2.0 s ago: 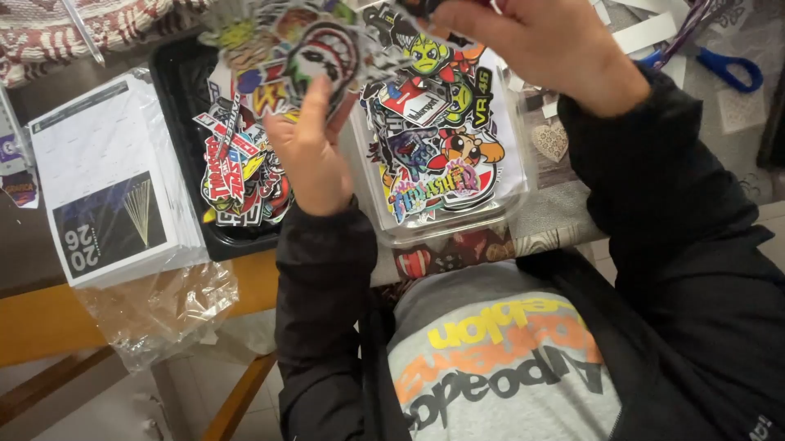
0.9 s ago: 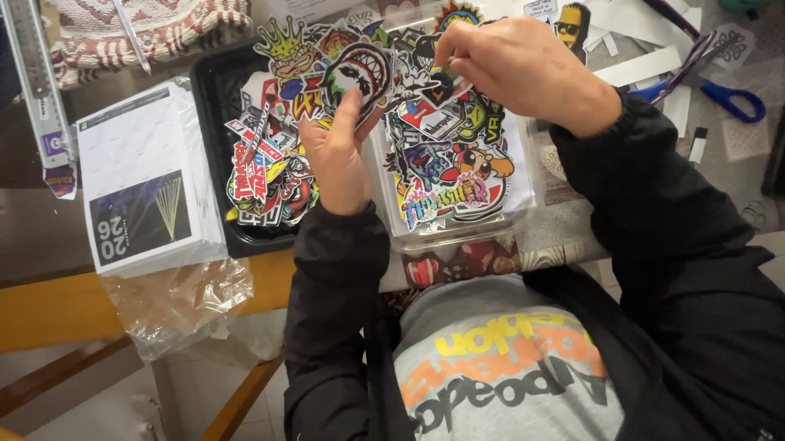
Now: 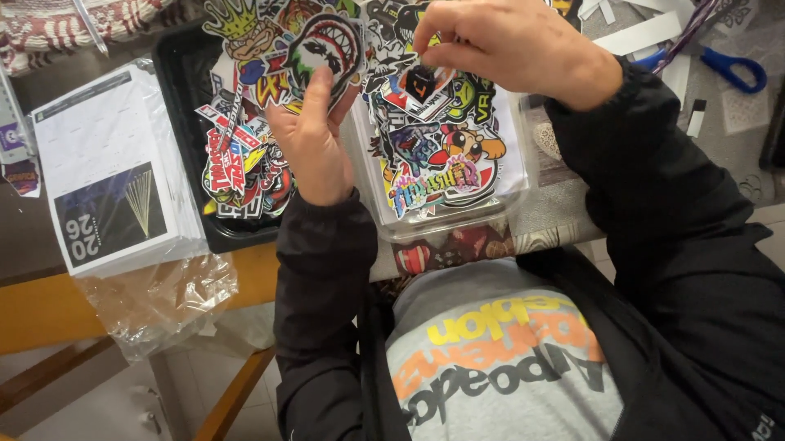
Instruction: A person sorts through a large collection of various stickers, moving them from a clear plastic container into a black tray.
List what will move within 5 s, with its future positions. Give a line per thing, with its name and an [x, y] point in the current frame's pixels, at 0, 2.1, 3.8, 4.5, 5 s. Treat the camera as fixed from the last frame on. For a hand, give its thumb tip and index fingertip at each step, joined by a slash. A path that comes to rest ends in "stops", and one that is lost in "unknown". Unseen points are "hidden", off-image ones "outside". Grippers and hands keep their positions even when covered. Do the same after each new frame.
stack of assorted stickers: [285, 51] [368, 65] [354, 60] [361, 50] [287, 44]
round joker face sticker with red teeth: [325, 51] [386, 69] [469, 113] stops
blue eyeball splash sticker: hidden [405, 105] [369, 65] [391, 59] [433, 24]
left hand: [323, 73]/[299, 101] [379, 87]/[372, 76] [368, 81]/[329, 61] [382, 87]/[369, 71] [313, 81]/[289, 106]
right hand: [426, 55]/[425, 51] [411, 56]/[407, 7] [421, 29]/[431, 11] [400, 60]/[427, 47] [442, 35]/[470, 40]

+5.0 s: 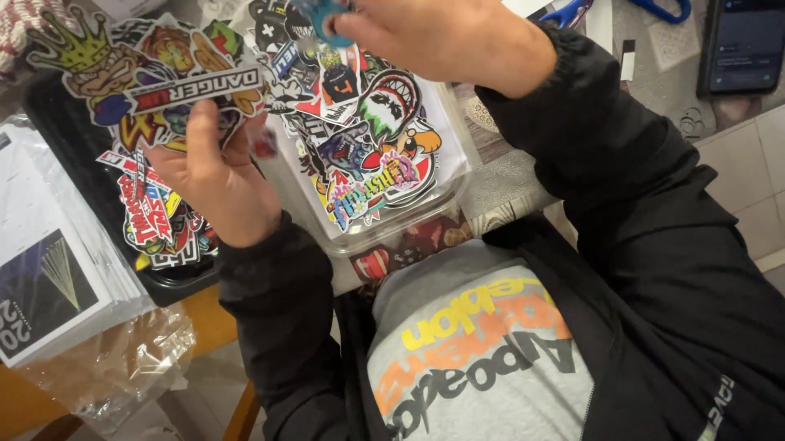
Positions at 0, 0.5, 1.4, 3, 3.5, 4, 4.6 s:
stack of assorted stickers: [157, 76] [189, 72] [260, 67] hidden hidden [306, 58] [258, 58]
blue eyeball splash sticker: [324, 17] [338, 77] [338, 77] [338, 77] [338, 77] hidden hidden
DANGER text strip sticker: [196, 89] [221, 86] [352, 126] [379, 192] stops
orange-beaked cartoon duck sticker: hidden hidden hidden [368, 53] [368, 53] [341, 64] [306, 78]
blue screaming hand sticker: hidden hidden hidden hidden hidden [293, 58] [243, 56]
left hand: [202, 112]/[185, 143] [226, 104]/[207, 133] [306, 100]/[306, 83] [268, 161]/[262, 174] [333, 154]/[321, 130] [327, 90]/[315, 49] [275, 74]/[281, 87]
right hand: [333, 29]/[367, 29] [337, 57]/[317, 19] [315, 78]/[301, 22] unknown

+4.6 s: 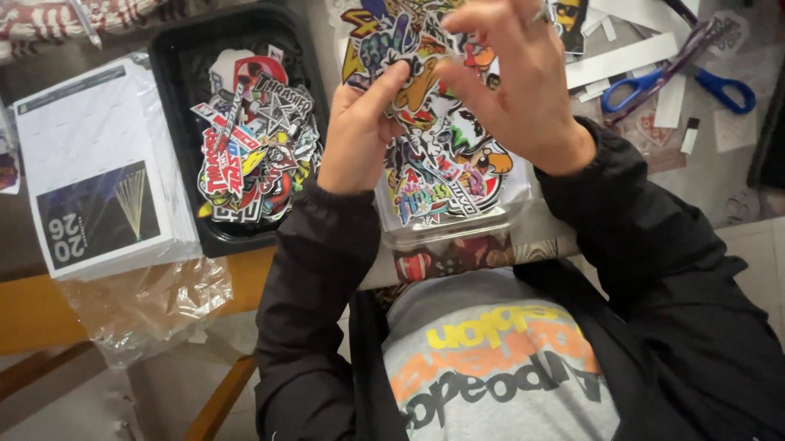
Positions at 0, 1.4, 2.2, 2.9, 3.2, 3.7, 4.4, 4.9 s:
stack of assorted stickers: [392, 51] [388, 60] [366, 60] [387, 64] [361, 70] [356, 66] [389, 74] [389, 64]
orange-beaked cartoon duck sticker: [420, 80] hidden [455, 97] [455, 97] [455, 97] [455, 97] hidden hidden
blue screaming hand sticker: [385, 47] [383, 54] [439, 32] [466, 137] [466, 137] [466, 137] hidden hidden
red and green flame emblem sticker: hidden [411, 108] [396, 79] [415, 60] [445, 50] [442, 192] stops
yellow and blue 46 cartoon sticker: hidden hidden hidden [369, 39] [346, 45] [347, 41] [471, 132] [472, 167]
white and yellow bulldog sticker: hidden hidden hidden hidden hidden hidden [404, 118] [414, 105]
left hand: [404, 69]/[400, 81] [395, 80]/[399, 75] [387, 99]/[378, 96] [405, 89]/[401, 80] [385, 76]/[379, 64] [377, 79]/[359, 70] [399, 95]/[395, 96] [404, 86]/[412, 80]
right hand: [436, 66]/[452, 23] [413, 91]/[436, 45] [480, 32]/[478, 54] [437, 61]/[461, 53] [485, 36]/[478, 49] [459, 63]/[458, 68] [499, 93]/[500, 101] [408, 140]/[436, 63]

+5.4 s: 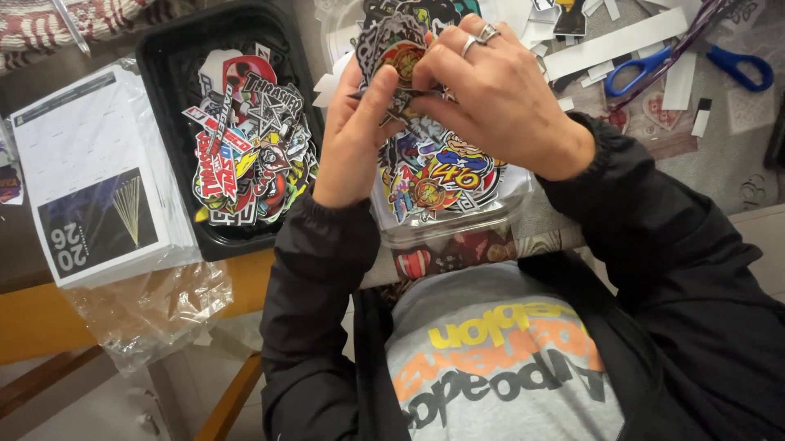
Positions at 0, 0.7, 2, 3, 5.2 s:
stack of assorted stickers: [392, 64] [287, 55] [403, 46] [378, 57] [368, 56]
white and yellow bulldog sticker: [402, 105] [443, 107] [447, 134] stops
second red and green flame sticker: [402, 61] [301, 52] [413, 53] [462, 88] [462, 88]
round green monster sticker: hidden [245, 31] hidden [386, 60] hidden
left hand: [390, 74]/[394, 46] [289, 55]/[280, 37] [394, 80]/[391, 58] [374, 74]/[362, 49] [339, 60]/[331, 41]
right hand: [408, 96]/[429, 79] [451, 99]/[430, 86] [426, 60]/[470, 12] unknown

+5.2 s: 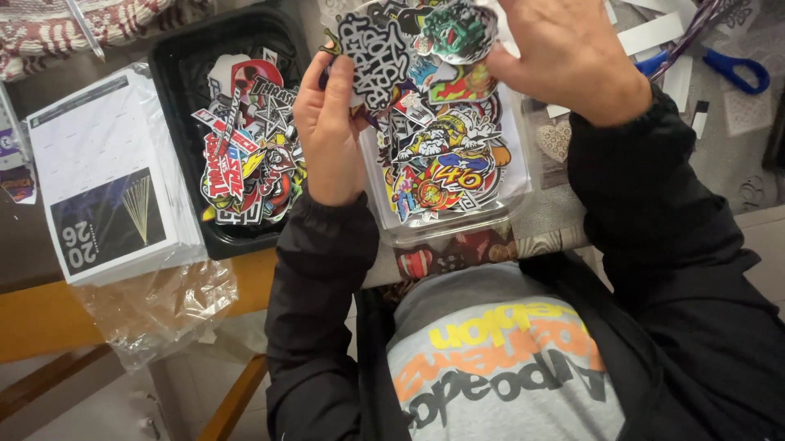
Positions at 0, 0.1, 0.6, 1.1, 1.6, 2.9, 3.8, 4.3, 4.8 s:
stack of assorted stickers: [372, 61] [378, 57] [403, 77] [401, 86] [391, 85] [331, 61] [303, 68] [339, 71] [410, 89]
Barber Shop lettering sticker: [372, 59] [379, 55] [417, 77] [432, 93] [421, 94] [432, 20] [404, 80] [403, 102] hidden
left hand: [344, 65]/[336, 47] [354, 66]/[352, 50] [394, 77]/[410, 68] [409, 89]/[420, 67] [401, 84]/[416, 70] [298, 58]/[308, 35] [262, 68]/[264, 41] [304, 66]/[314, 40] [397, 86]/[406, 65]

